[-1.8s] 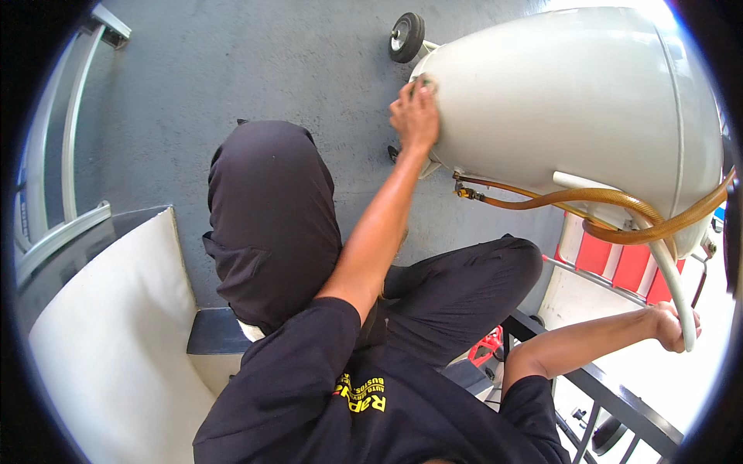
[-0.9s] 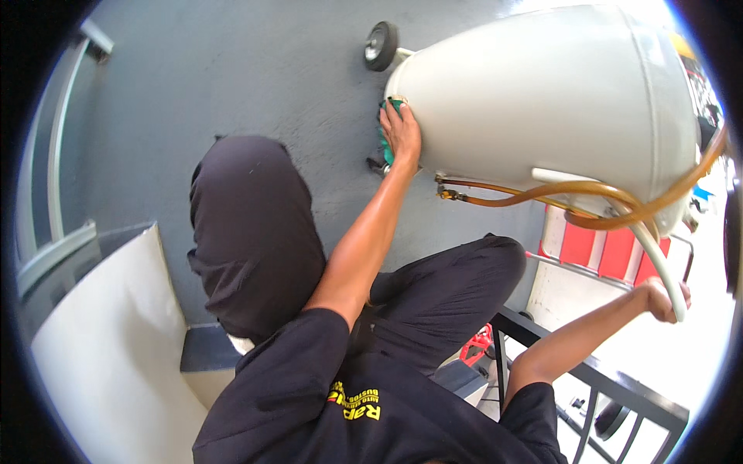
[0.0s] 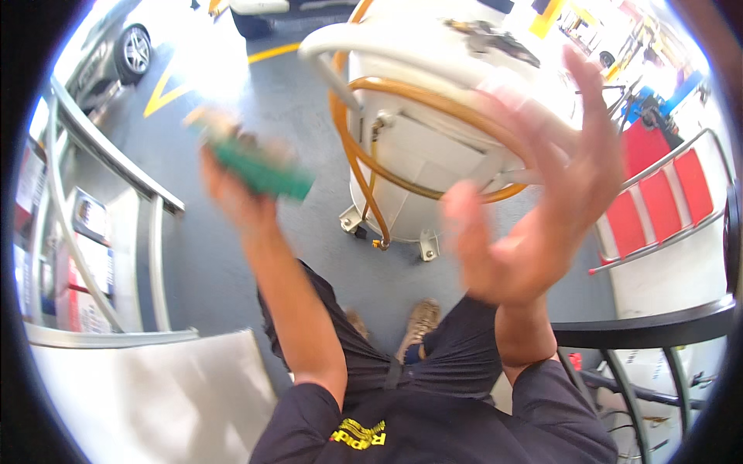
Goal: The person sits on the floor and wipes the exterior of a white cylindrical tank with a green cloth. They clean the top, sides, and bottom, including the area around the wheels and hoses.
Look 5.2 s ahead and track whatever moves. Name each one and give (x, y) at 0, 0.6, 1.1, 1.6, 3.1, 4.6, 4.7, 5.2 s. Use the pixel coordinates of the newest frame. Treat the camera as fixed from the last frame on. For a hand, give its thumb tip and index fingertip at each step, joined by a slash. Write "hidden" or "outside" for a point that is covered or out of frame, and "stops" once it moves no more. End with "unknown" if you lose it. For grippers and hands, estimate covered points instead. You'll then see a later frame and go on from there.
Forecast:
white wheeled cylindrical tank: (435, 122) (402, 137) (316, 153) (320, 156) (302, 148) (392, 120) (400, 114) (420, 129)
green cloth: (255, 162) (568, 197) (435, 106) (370, 102) (362, 174) (523, 134) (470, 112) (466, 49)
left hand: (204, 153)/(225, 129) (171, 201)/(142, 174) (99, 195)/(121, 150) (82, 176)/(120, 181) (223, 116)/(200, 78) (270, 88)/(290, 71) (273, 79)/(297, 59) (331, 74)/(319, 37)
right hand: (469, 170)/(488, 99) (631, 237)/(650, 210) (426, 102)/(447, 67) (274, 115)/(281, 55) (352, 171)/(349, 179) (493, 165)/(496, 125) (421, 169)/(418, 117) (449, 52)/(431, 23)

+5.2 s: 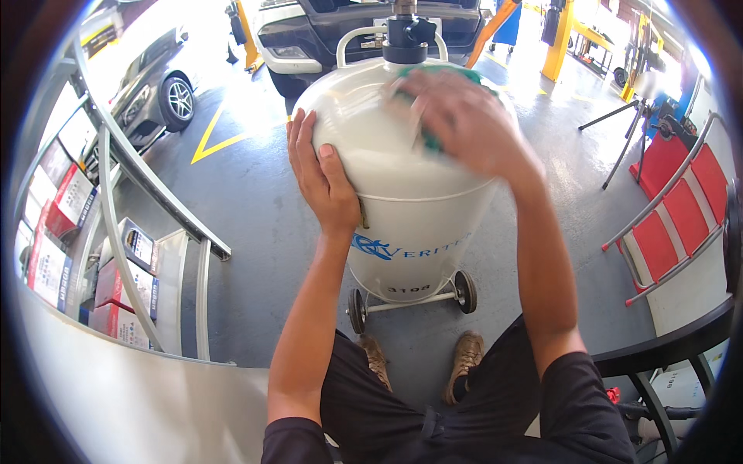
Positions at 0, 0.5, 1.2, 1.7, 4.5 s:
green cloth: (439, 104) (463, 98) (329, 97) (512, 124) (396, 255)
left hand: (324, 147)/(314, 113) (330, 141)/(318, 111) (326, 141)/(312, 112) (340, 141)/(331, 112) unknown
right hand: (422, 111)/(406, 85) (453, 92)/(442, 72) (326, 100)/(317, 88) (520, 109)/(506, 90) (404, 270)/(384, 262)

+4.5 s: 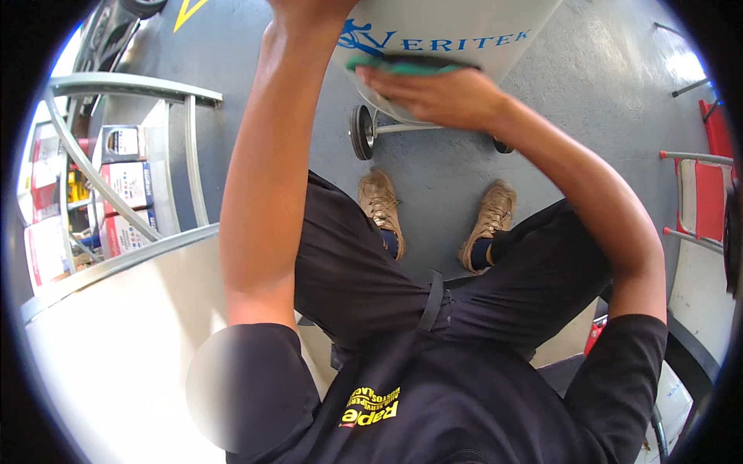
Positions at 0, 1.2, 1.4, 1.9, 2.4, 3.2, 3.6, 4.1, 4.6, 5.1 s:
white wheeled cylindrical tank: hidden (429, 22) (437, 8) outside outside outside outside outside outside outside
green cloth: (412, 67) (456, 1) (443, 5) outside outside outside outside outside outside hidden
right hand: (424, 88)/(392, 76) (423, 43)/(401, 25) (428, 43)/(407, 28) unknown

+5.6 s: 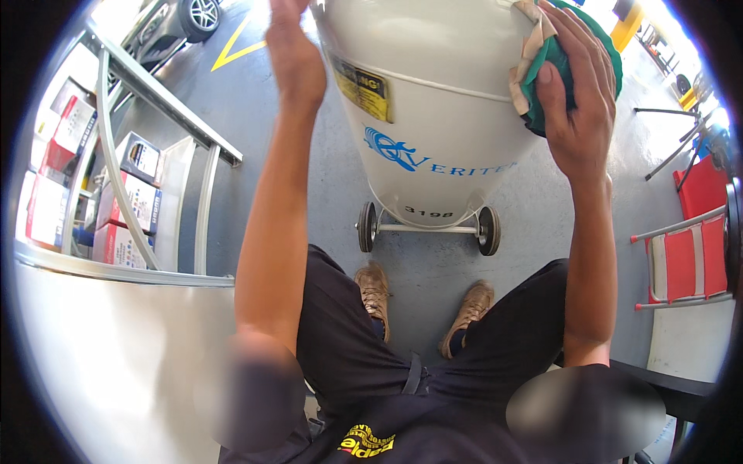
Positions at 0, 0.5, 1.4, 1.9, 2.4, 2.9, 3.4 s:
white wheeled cylindrical tank: (435, 99) (431, 123) (442, 119) (435, 111) (458, 99) (479, 105) (449, 103)
green cloth: (557, 64) (431, 38) (446, 50) (503, 62) (574, 77) (472, 25) (544, 48)
left hand: outside (309, 0)/outside (290, 11)/outside (295, 12)/outside (298, 9)/outside (287, 6)/outside (308, 7)/outside
right hand: (538, 68)/(550, 18) (374, 50)/outside (369, 39)/outside (454, 57)/(461, 23) (595, 44)/(576, 16) (383, 36)/(393, 9) (518, 12)/outside

